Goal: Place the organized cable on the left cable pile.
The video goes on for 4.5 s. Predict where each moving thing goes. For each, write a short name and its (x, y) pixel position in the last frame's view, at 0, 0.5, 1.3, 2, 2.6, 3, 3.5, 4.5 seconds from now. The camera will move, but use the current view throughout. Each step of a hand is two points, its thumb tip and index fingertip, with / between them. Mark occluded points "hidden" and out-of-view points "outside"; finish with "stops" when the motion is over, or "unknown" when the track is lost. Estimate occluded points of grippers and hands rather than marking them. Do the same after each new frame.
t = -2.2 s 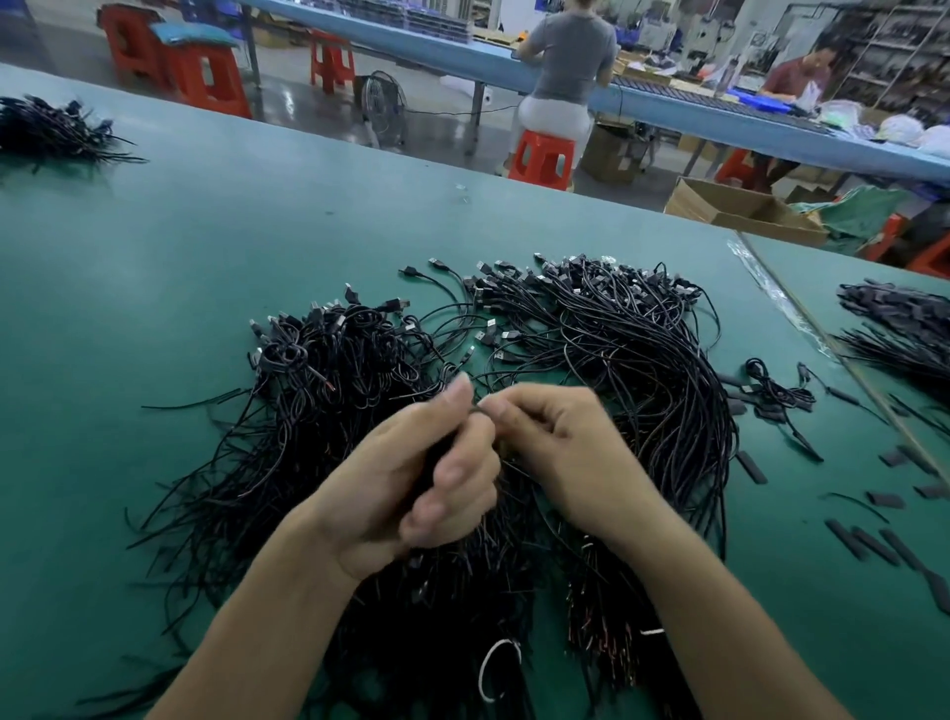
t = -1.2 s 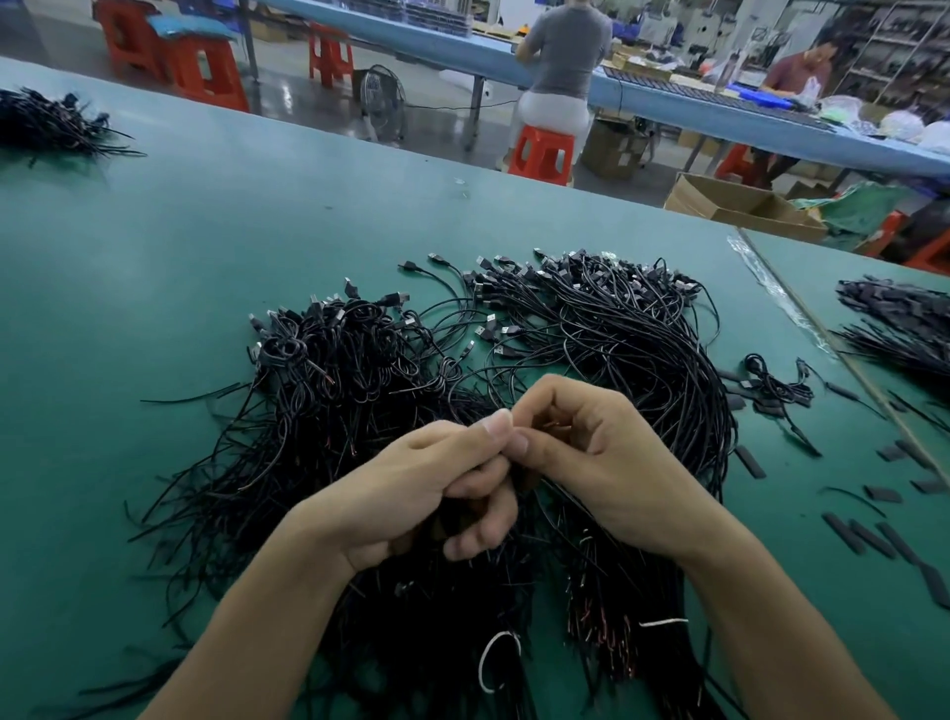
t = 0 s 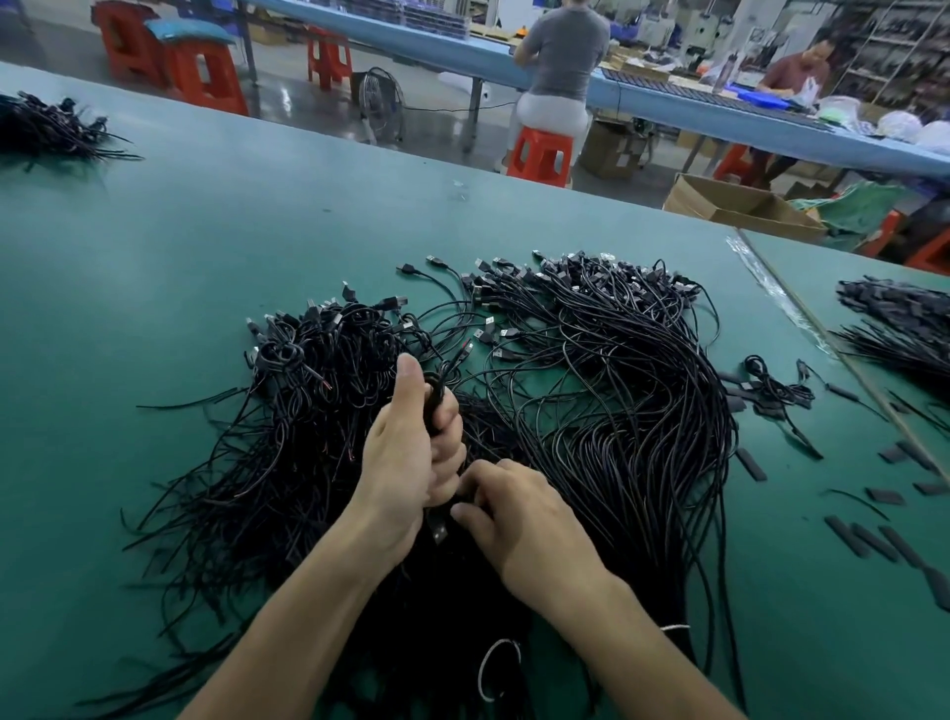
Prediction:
black USB cable: (432, 423) (422, 416) (464, 425) (456, 476) (471, 495) (483, 512) (487, 515) (508, 391)
left hand: (409, 350)/(442, 432) (406, 358)/(432, 443) (443, 373)/(508, 380) (472, 382)/(464, 457) (548, 525)/(528, 500) (544, 547)/(525, 524) (539, 547)/(528, 526) (515, 411)/(516, 405)
right hand: (451, 501)/(455, 487) (511, 460)/(493, 452) (486, 428)/(478, 415) (469, 472)/(458, 473) (472, 455)/(465, 468) (475, 492)/(479, 499) (479, 469)/(479, 476) (514, 405)/(535, 423)

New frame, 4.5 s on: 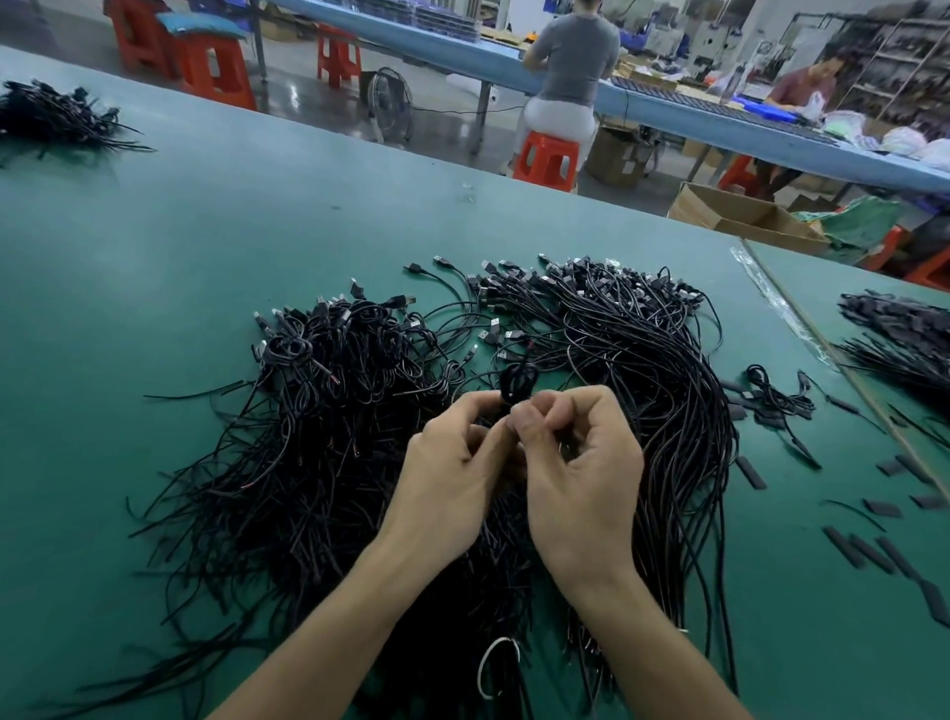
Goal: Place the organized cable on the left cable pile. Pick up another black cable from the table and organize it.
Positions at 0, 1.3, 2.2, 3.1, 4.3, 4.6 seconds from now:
black USB cable: (515, 392) (494, 409) (487, 387) (306, 357) hidden hidden
left hand: (522, 412)/(522, 406) (451, 380)/(489, 358) (501, 403)/(523, 388) (307, 358)/(299, 334) (462, 407)/(427, 423) (481, 421)/(456, 426)
right hand: (521, 406)/(543, 424) (497, 428)/(535, 430) (487, 431)/(533, 448) (579, 409)/(586, 387) (560, 411)/(531, 366) (490, 415)/(472, 423)

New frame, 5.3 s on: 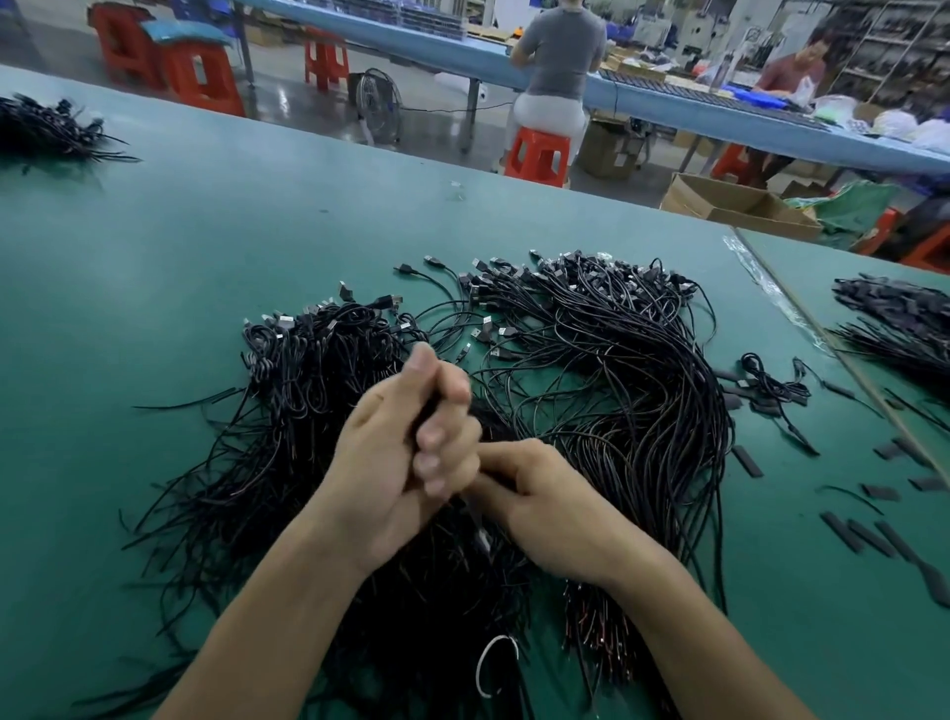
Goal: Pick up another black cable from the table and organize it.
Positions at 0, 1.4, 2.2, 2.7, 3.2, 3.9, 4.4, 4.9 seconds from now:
black USB cable: (430, 419) (486, 442) (483, 469) (457, 503) (473, 497) (413, 417) (392, 409) (455, 442)
left hand: (434, 345)/(469, 403) (487, 385)/(484, 509) (499, 402)/(481, 510) (506, 414)/(449, 491) (498, 423)/(542, 504) (411, 369)/(413, 444) (367, 353)/(397, 438) (461, 383)/(478, 432)
right hand: (450, 471)/(454, 510) (498, 417)/(508, 431) (478, 454)/(498, 465) (489, 446)/(511, 453) (476, 436)/(503, 446) (436, 508)/(441, 493) (470, 480)/(446, 471) (473, 417)/(472, 379)

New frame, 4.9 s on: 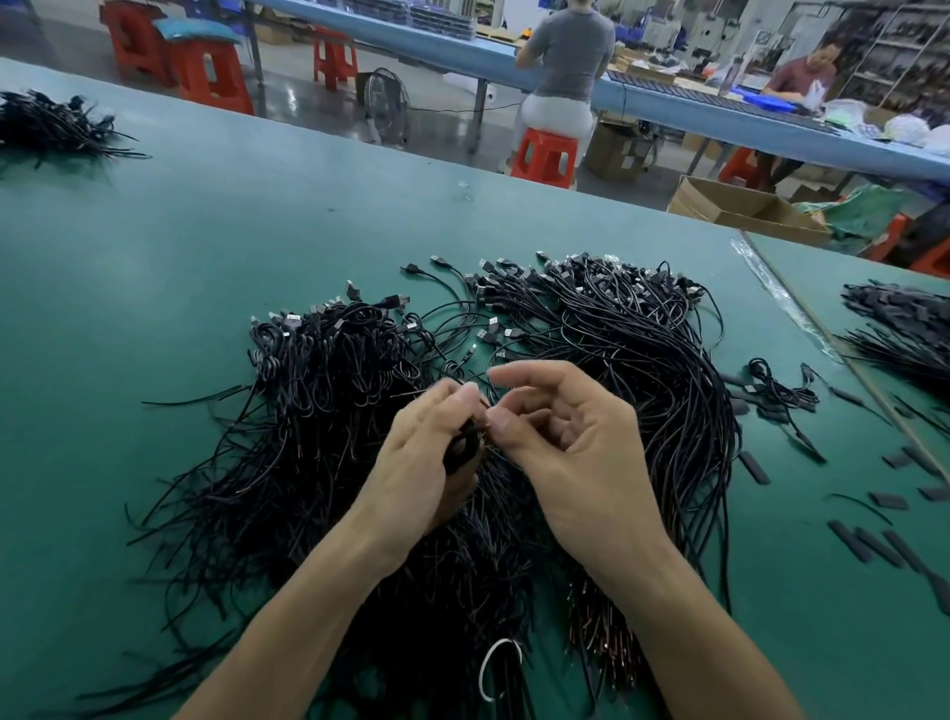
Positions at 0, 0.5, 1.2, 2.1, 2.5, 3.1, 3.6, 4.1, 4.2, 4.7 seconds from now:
black USB cable: (462, 445) (450, 432) (439, 427) (451, 490) (473, 490) (457, 504) (482, 479) (477, 470) (473, 469) (468, 455)
black twist tie: (479, 429) (434, 425) (432, 428) hidden hidden hidden hidden hidden hidden hidden
left hand: (469, 386)/(485, 435) (431, 367)/(500, 384) (427, 361)/(498, 384) (490, 393)/(460, 495) (540, 541)/(524, 519) (532, 438)/(506, 481) (505, 409)/(525, 454) (488, 402)/(504, 453) (489, 412)/(499, 455) (474, 401)/(489, 448)
right hand: (480, 421)/(481, 383) (489, 448)/(459, 459) (461, 434)/(441, 439) (465, 478)/(459, 488) (472, 490)/(448, 467) (491, 463)/(481, 472) (504, 445)/(493, 431) (493, 448)/(470, 406) (482, 451)/(458, 410) (475, 420)/(466, 417)

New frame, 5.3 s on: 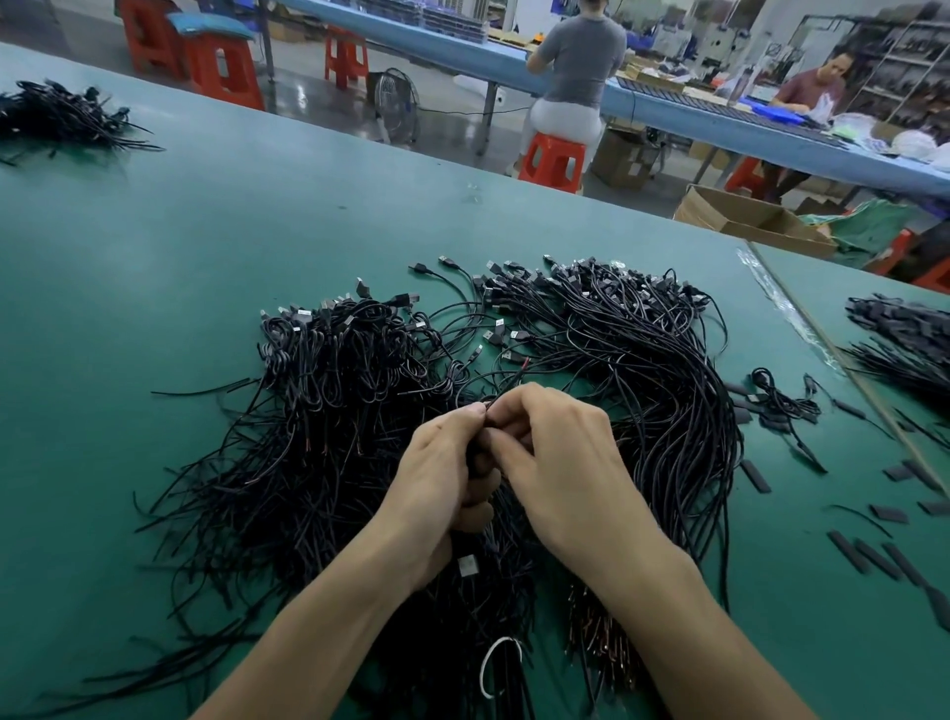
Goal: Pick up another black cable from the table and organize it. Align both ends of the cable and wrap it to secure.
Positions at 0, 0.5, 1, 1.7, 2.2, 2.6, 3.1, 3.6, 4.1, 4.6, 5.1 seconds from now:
black USB cable: (478, 453) (476, 447) (496, 394) (496, 390) (480, 395) (480, 416) (489, 415) (505, 393) (513, 424) (489, 420) (489, 439)
left hand: (483, 404)/(506, 442) (485, 385)/(505, 431) (494, 404)/(507, 395) (516, 396)/(521, 419) (468, 368)/(475, 420) (475, 387)/(475, 427) (489, 397)/(492, 432) (472, 397)/(509, 381) (481, 354)/(553, 413) (494, 426)/(483, 415) (517, 424)/(493, 401)
right hand: (481, 428)/(478, 418) (489, 415)/(486, 427) (504, 409)/(496, 423) (513, 402)/(499, 418) (477, 414)/(481, 428) (490, 424)/(488, 417) (506, 413)/(503, 427) (507, 404)/(496, 416) (511, 437)/(491, 447) (494, 430)/(496, 449) (511, 416)/(505, 437)

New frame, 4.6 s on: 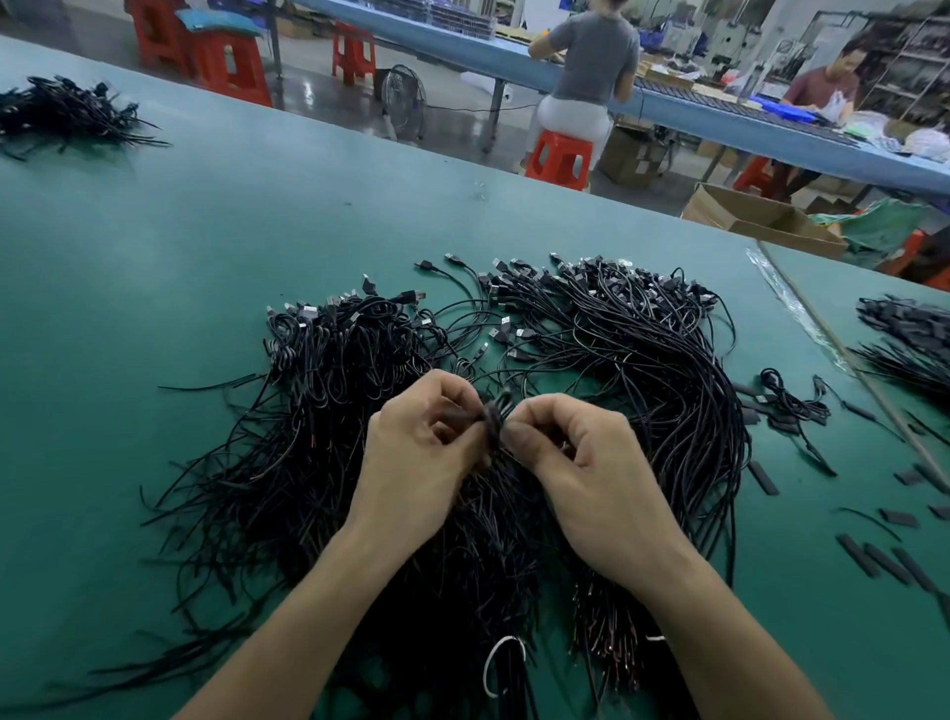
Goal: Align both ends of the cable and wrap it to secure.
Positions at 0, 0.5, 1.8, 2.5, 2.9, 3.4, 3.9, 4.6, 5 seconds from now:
black USB cable: (494, 419) (494, 437) (508, 410) (337, 336) hidden hidden hidden hidden hidden
black USB cable: hidden hidden hidden hidden (570, 374) (382, 454) (485, 389) (527, 413) (468, 435)
left hand: (499, 424)/(488, 413) (522, 422)/(498, 399) (509, 449)/(523, 429) (345, 329)/(346, 302) (476, 436)/(494, 375) (441, 357)/(474, 376) (460, 378)/(415, 413) (546, 435)/(484, 512) (460, 362)/(508, 383)
right hand: (499, 429)/(501, 448) (516, 415)/(510, 436) (501, 436)/(494, 467) (628, 431)/(647, 395) (574, 388)/(540, 394) (389, 517)/(439, 566) (604, 434)/(592, 381) (556, 356)/(538, 377) (487, 465)/(505, 510)

